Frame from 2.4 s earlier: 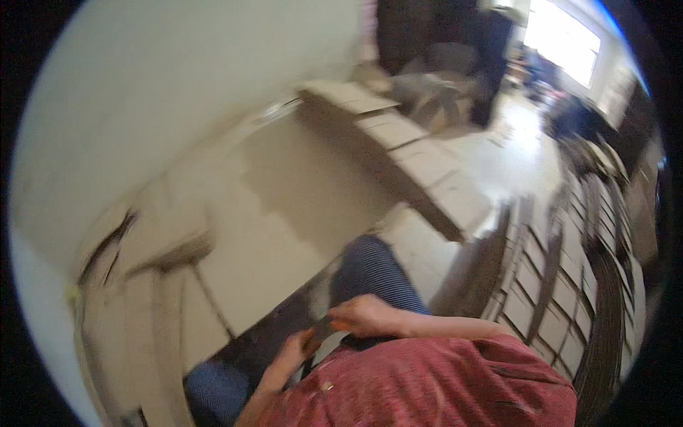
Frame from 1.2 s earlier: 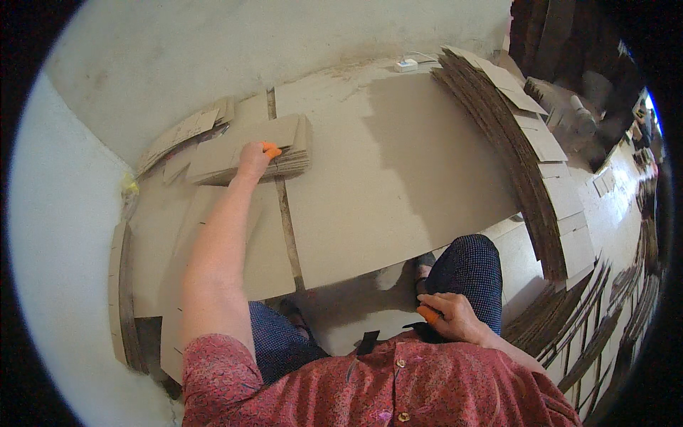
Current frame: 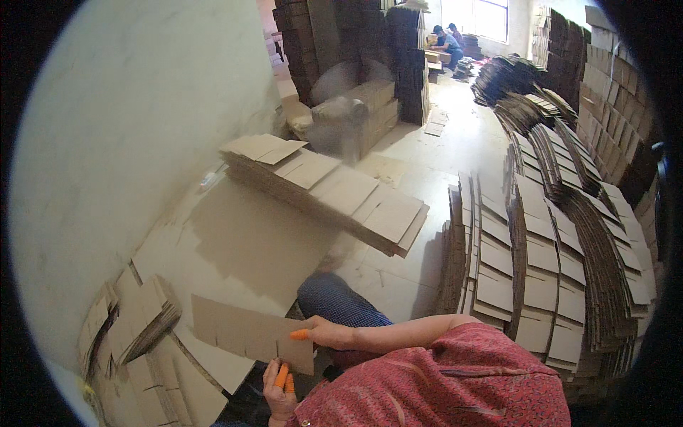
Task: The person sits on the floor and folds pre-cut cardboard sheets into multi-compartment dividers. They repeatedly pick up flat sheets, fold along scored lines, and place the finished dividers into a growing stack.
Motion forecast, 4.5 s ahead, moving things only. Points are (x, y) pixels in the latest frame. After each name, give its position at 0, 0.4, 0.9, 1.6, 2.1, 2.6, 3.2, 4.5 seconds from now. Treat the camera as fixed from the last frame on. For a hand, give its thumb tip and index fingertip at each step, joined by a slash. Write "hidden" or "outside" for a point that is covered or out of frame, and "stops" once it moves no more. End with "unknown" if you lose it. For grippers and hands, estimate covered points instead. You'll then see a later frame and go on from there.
short slotted cardboard strip: (254, 333) (255, 332) (245, 346) (232, 341) (245, 339) (255, 336) stops
left hand: (290, 377)/(284, 366) (290, 376)/(285, 365) (289, 377)/(283, 366) (172, 402)/(150, 401) (168, 410)/(154, 404) (164, 403)/(156, 400) stops
right hand: (290, 336)/(290, 341) (292, 339)/(287, 340) (302, 342)/(302, 346) (307, 333)/(301, 334) (294, 347)/(292, 347) stops

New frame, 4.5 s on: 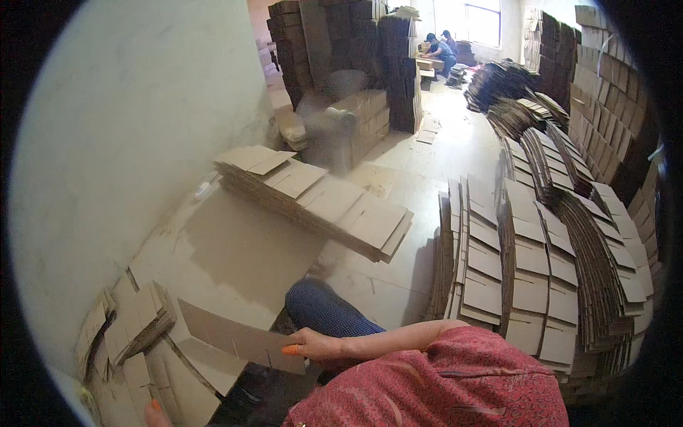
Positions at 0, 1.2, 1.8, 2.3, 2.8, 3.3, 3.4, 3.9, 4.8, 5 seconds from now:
short slotted cardboard strip: (241, 337) (237, 348) (162, 332) (190, 343) (181, 358) (190, 352) (173, 352) (196, 351) (186, 349) (185, 345)
long slotted cardboard strip: hidden hidden outside (256, 400) (250, 407) (263, 393) (260, 398) (269, 402) (262, 404) (261, 400)
long slotted cardboard strip: hidden hidden hidden outside outside (159, 424) (168, 422) (231, 409) (222, 407) (220, 405)
long slotted cardboard strip: hidden hidden hidden hidden hidden hidden hidden outside (204, 410) (198, 405)
left hand: (157, 404)/(154, 405) (154, 406)/(152, 408) (201, 374)/(198, 374) (243, 362)/(242, 368) (159, 397)/(145, 399) (153, 392)/(152, 401) (160, 383)/(157, 390) (211, 357)/(205, 354) (198, 362)/(194, 367) (193, 356)/(189, 364)
right hand: (284, 352)/(282, 351) (284, 351)/(282, 349) (261, 333)/(255, 329) (265, 323)/(263, 321) (240, 337)/(226, 317) (249, 326)/(229, 319) (248, 329)/(220, 322) stops

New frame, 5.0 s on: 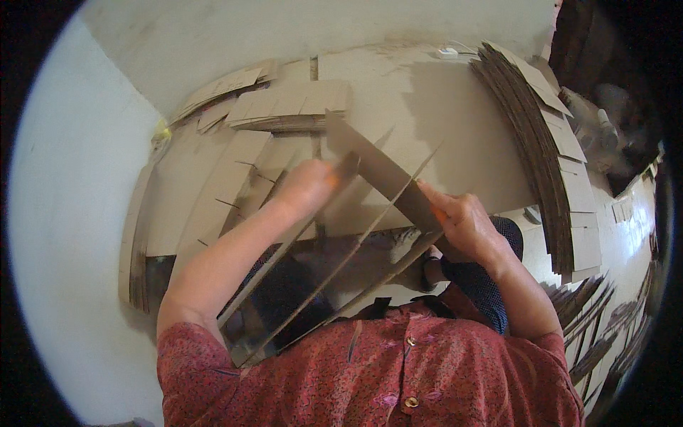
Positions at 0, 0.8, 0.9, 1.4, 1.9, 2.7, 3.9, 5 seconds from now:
short slotted cardboard strip: (386, 176) (440, 115) (439, 111) (454, 113) (474, 116) stops
long slotted cardboard strip: (374, 283) (401, 230) (396, 225) (439, 203) stops
long slotted cardboard strip: (344, 262) (393, 189) (388, 188) (392, 192) (392, 192) (398, 177) (407, 186) (380, 177)
long slotted cardboard strip: (299, 230) (378, 177) (378, 173) (384, 173) (349, 180) (354, 152) stops
short slotted cardboard strip: (288, 101) (290, 100) (284, 101) (446, 87) (459, 130) (457, 152) (463, 179) (449, 132)
left hand: (341, 180)/(326, 183) (315, 115)/(311, 107) (312, 107)/(313, 103) (390, 178)/(389, 163) (319, 191)/(320, 182) (408, 206)/(411, 188) (406, 189)/(394, 183) (307, 104)/(308, 102)
right hand: (438, 210)/(419, 184) (464, 127)/(457, 114) (460, 118)/(459, 103) (502, 149)/(496, 132) (507, 191)/(503, 184) (486, 203)/(483, 196) (481, 232)/(472, 197) (484, 178)/(484, 150)

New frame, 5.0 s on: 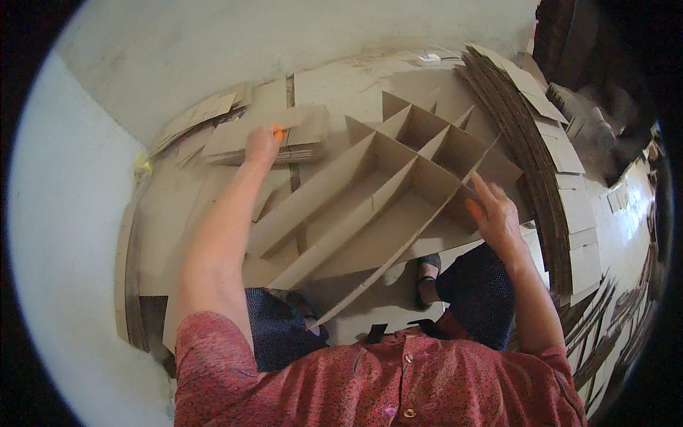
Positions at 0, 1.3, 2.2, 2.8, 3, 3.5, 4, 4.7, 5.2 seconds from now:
long slotted cardboard strip: (368, 208) (368, 208) (366, 228) (370, 215) stops
short slotted cardboard strip: (265, 130) (386, 178) (385, 200) (395, 195) (397, 212) (405, 197) (399, 200) stops
short slotted cardboard strip: hidden hidden (266, 134) (266, 134) (266, 134) (266, 134) (275, 134) (363, 205) (349, 225)
left hand: (283, 134)/(284, 131) (305, 139)/(304, 134) (348, 219)/(348, 210) (336, 195)/(325, 179) (332, 195)/(324, 192) (301, 146)/(296, 127) (303, 147)/(309, 131) (291, 146)/(289, 131) (289, 169)/(283, 157)
right hand: (476, 204)/(474, 174) (456, 242)/(453, 234) (462, 250)/(445, 216) (471, 246)/(461, 216) (464, 248)/(451, 220) (465, 232)/(453, 209) (447, 219)/(449, 193) (443, 269)/(438, 258) (417, 278)/(420, 254)

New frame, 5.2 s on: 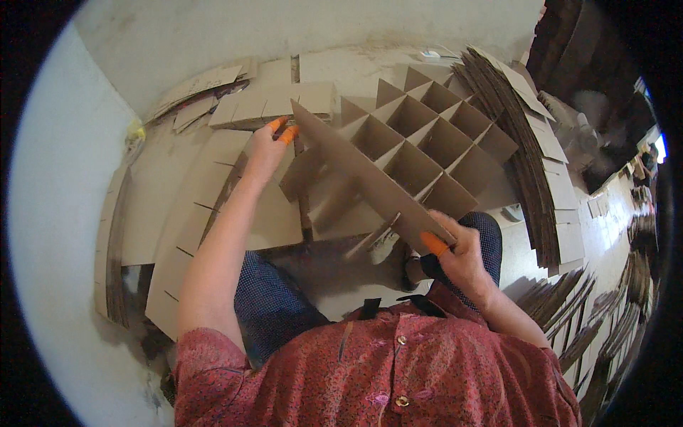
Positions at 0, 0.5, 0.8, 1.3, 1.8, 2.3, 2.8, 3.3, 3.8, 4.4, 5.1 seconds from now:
long slotted cardboard strip: (427, 190) (427, 190) (427, 190) (427, 190) (430, 204) hidden hidden hidden hidden hidden hidden
long slotted cardboard strip: (390, 156) (390, 156) (390, 156) (390, 156) (383, 177) hidden hidden hidden hidden hidden hidden
long slotted cardboard strip: (347, 130) (347, 130) (347, 130) (347, 130) (353, 144) hidden hidden hidden hidden hidden hidden
short slotted cardboard strip: (441, 132) (441, 132) (441, 132) (441, 132) (446, 146) hidden hidden hidden hidden hidden hidden
short slotted cardboard strip: (409, 158) (409, 158) (409, 158) (409, 158) (411, 175) hidden hidden hidden hidden hidden hidden
short slotted cardboard strip: (368, 179) (368, 178) (372, 183) (370, 183) (364, 211) hidden hidden hidden hidden hidden hidden
assembled cardboard grid divider: hidden hidden hidden hidden (400, 176) (443, 181) (547, 90) (545, 144) stops
short slotted cardboard strip: (267, 104) (267, 104) (267, 104) (267, 104) (267, 104) (267, 104) (267, 104) (267, 104) (267, 104) (276, 108) (356, 179)
left hand: (300, 133)/(293, 122) (307, 172)/(313, 149) (305, 171)/(317, 148) (334, 216)/(328, 193) (295, 207)/(297, 189) (397, 286)/(406, 257) (378, 278)/(379, 268) (376, 267)/(381, 258) (304, 125)/(301, 101) (304, 109)/(304, 106) (226, 189)/(211, 183)
right hand: (425, 237)/(429, 215) (435, 245)/(418, 205) (438, 249)/(421, 206) (436, 249)/(420, 208) (435, 224)/(461, 180) (434, 213)/(436, 186) (554, 166)/(555, 137) (537, 195)/(543, 171) (601, 336)/(602, 297) (561, 346)/(555, 327) (409, 222)/(407, 218)

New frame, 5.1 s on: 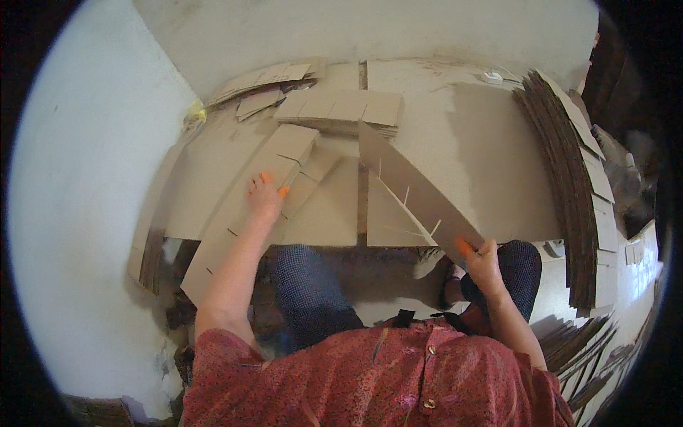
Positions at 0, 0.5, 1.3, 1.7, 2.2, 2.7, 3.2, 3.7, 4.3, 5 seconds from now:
short slotted cardboard strip: (418, 192) (400, 168) (438, 204) (436, 196) (431, 182) (428, 190) (427, 191) (432, 197) (479, 148) hidden
long slotted cardboard strip: (245, 208) (272, 224) (403, 286) (400, 294) (389, 304) (381, 314) (388, 311) (393, 309) (437, 257) (421, 259)
long slotted cardboard strip: hidden hidden (334, 223) (320, 225) (358, 273) (366, 281) (373, 283) (375, 274) (430, 232) (403, 253)
long slotted cardboard strip: hidden hidden (267, 198) (267, 198) (267, 198) (267, 198) (282, 202) (359, 246) (422, 203) (384, 258)
short slotted cardboard strip: (339, 108) (339, 108) (339, 108) (339, 108) (339, 108) (339, 108) (339, 108) (339, 108) (339, 108) (452, 143)
left hand: (290, 181)/(276, 173) (319, 179)/(313, 179) (446, 239)/(437, 235) (377, 223)/(372, 216) (409, 212)/(405, 213) (300, 180)/(281, 163) (295, 174)/(282, 179) (399, 192)/(393, 192) (382, 133)/(380, 109) (459, 205)/(466, 180)
right hand: (461, 242)/(460, 238) (455, 238)/(452, 234) (482, 255)/(483, 252) (466, 217)/(467, 201) (476, 229)/(471, 217) (463, 227)/(456, 189) (468, 231)/(458, 195) (474, 233)/(464, 198) (509, 172)/(498, 146) (531, 162)/(521, 151)

